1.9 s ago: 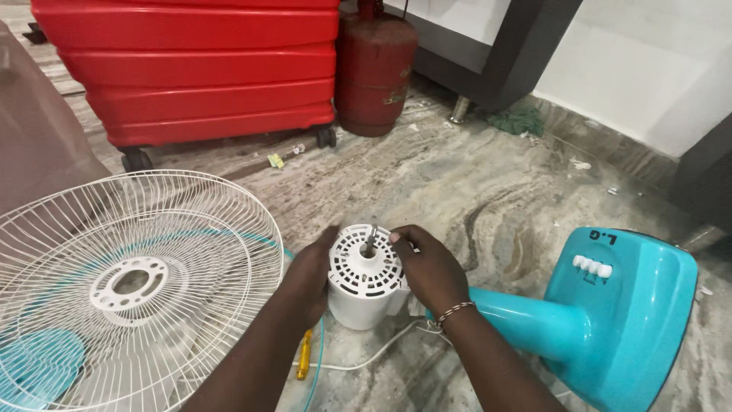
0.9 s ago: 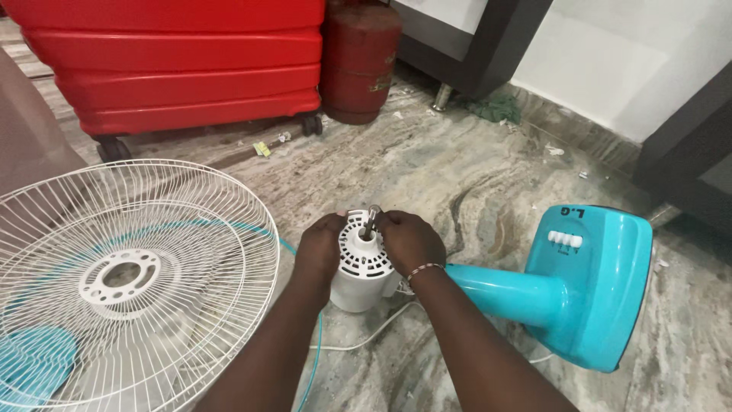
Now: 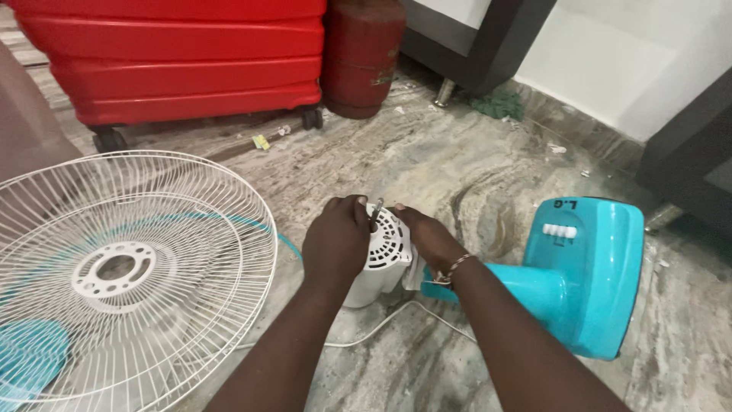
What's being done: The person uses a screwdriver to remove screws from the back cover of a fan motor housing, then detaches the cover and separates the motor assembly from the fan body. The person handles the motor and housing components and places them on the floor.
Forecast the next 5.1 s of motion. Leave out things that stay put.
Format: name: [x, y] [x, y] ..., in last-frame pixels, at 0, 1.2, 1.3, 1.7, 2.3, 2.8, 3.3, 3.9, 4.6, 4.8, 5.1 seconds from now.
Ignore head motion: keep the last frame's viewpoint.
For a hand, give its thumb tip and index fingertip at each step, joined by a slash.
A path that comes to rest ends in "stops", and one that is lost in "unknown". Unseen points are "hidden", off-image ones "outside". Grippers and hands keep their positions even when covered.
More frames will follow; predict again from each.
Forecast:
teal fan body with white motor housing: [486, 286] [494, 293] [498, 293] [499, 296] [487, 279] [466, 255] [454, 254] [457, 261] [467, 260] [466, 258] [461, 249]
left hand: [361, 202]/[363, 203] [366, 206]/[367, 211] [366, 205]/[369, 208] [367, 206]/[370, 209] [371, 215]/[369, 206] [352, 236]/[351, 216] [348, 233]/[346, 213] [346, 233]/[350, 212] [363, 251]/[341, 208] [391, 287]/[330, 206] [379, 274]/[327, 206]
right hand: [401, 203]/[381, 213] [399, 218]/[398, 228] [399, 219]/[398, 230] [400, 218]/[399, 230] [406, 223]/[400, 227] [420, 202]/[402, 204] [432, 280]/[420, 235] [430, 284]/[427, 243] [429, 288]/[434, 230] [427, 286]/[437, 236] [508, 219]/[544, 190]

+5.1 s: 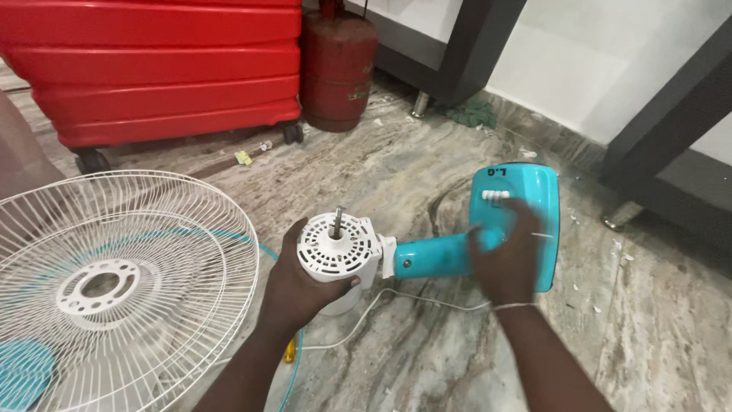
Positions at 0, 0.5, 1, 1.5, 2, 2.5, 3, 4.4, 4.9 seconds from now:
teal fan body with white motor housing: [432, 256] [427, 253] [427, 243] [421, 237] [431, 243] [464, 242] [467, 254] [461, 218] [442, 212]
small white plastic knob pin: outside outside outside outside outside outside hidden [358, 293] [361, 291]
left hand: [356, 283]/[305, 220] [349, 276]/[302, 219] [356, 280]/[299, 222] [344, 271]/[291, 221] [369, 275]/[306, 221] [410, 305]/[358, 240] outside/[429, 389] [365, 304]/[363, 288] [368, 303]/[369, 285]
right hand: [476, 226]/[507, 198] [507, 258]/[527, 242] [511, 236]/[532, 224] [508, 226]/[534, 210] [492, 232]/[544, 207] [374, 265]/[401, 221] [367, 256]/[407, 228] [444, 222]/[435, 217] [436, 214]/[425, 211]

